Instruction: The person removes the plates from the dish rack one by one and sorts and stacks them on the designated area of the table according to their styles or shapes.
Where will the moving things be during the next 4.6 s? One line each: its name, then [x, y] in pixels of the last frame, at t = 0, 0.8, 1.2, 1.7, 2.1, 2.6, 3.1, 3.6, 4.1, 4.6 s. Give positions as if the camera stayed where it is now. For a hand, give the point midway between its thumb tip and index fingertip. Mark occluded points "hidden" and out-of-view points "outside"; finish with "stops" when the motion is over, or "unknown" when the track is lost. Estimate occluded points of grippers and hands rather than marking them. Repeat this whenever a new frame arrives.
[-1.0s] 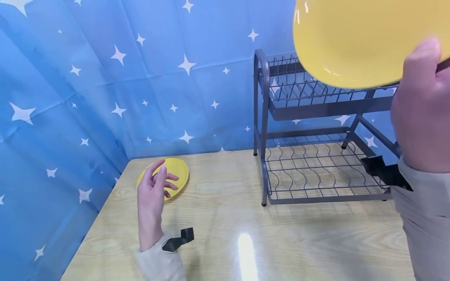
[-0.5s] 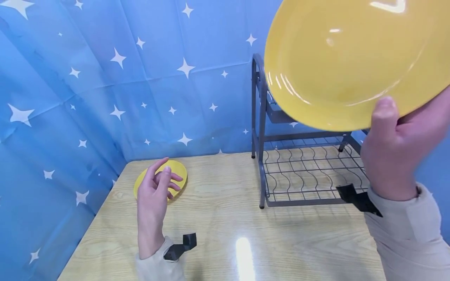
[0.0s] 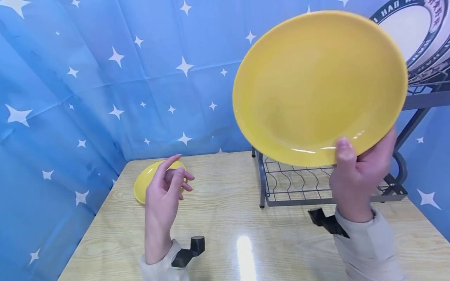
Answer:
yellow plate: [320, 89] [274, 130] [250, 151] [236, 164] [232, 164] [230, 164] [228, 165] [227, 165] [223, 161] [197, 151]
left hand: [186, 163] [191, 165] [194, 164] [201, 176] [198, 176] [196, 173] [193, 174] [191, 173] [187, 172] [168, 169]
right hand: [362, 125] [319, 147] [299, 151] [287, 150] [283, 151] [278, 153] [278, 155] [276, 155] [280, 151] [311, 143]

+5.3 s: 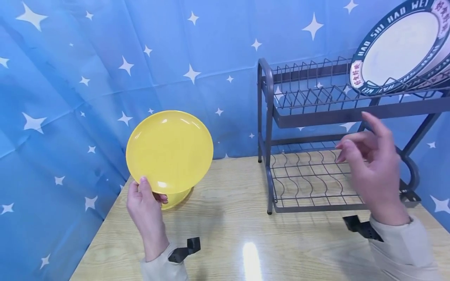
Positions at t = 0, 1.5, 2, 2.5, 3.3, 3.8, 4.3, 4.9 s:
yellow plate: [169, 152] [163, 173] [165, 182] [166, 185] stops
left hand: [151, 179] [163, 192] [164, 199] [164, 201] [165, 201] [166, 199] [164, 199] [162, 200]
right hand: [364, 128] [421, 60] unknown

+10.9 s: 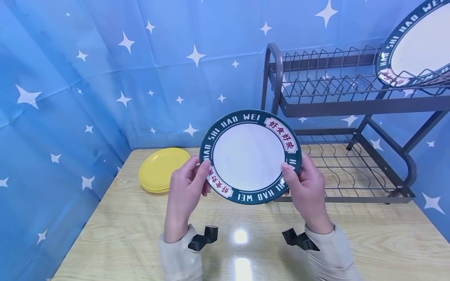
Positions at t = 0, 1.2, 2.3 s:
white plate with green lettered rim: [250, 157] [246, 159] [240, 154]
right hand: [291, 159] [286, 160] [289, 150]

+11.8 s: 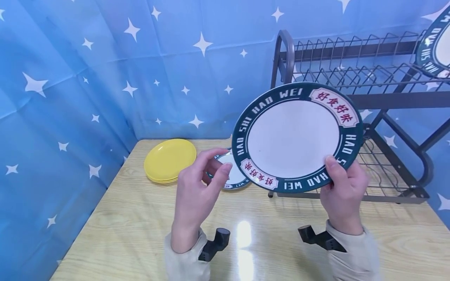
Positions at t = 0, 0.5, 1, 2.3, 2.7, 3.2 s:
white plate with green lettered rim: [295, 138] [270, 156] [269, 158] [262, 158] stops
right hand: [333, 153] [311, 161] [311, 160] [304, 161] stops

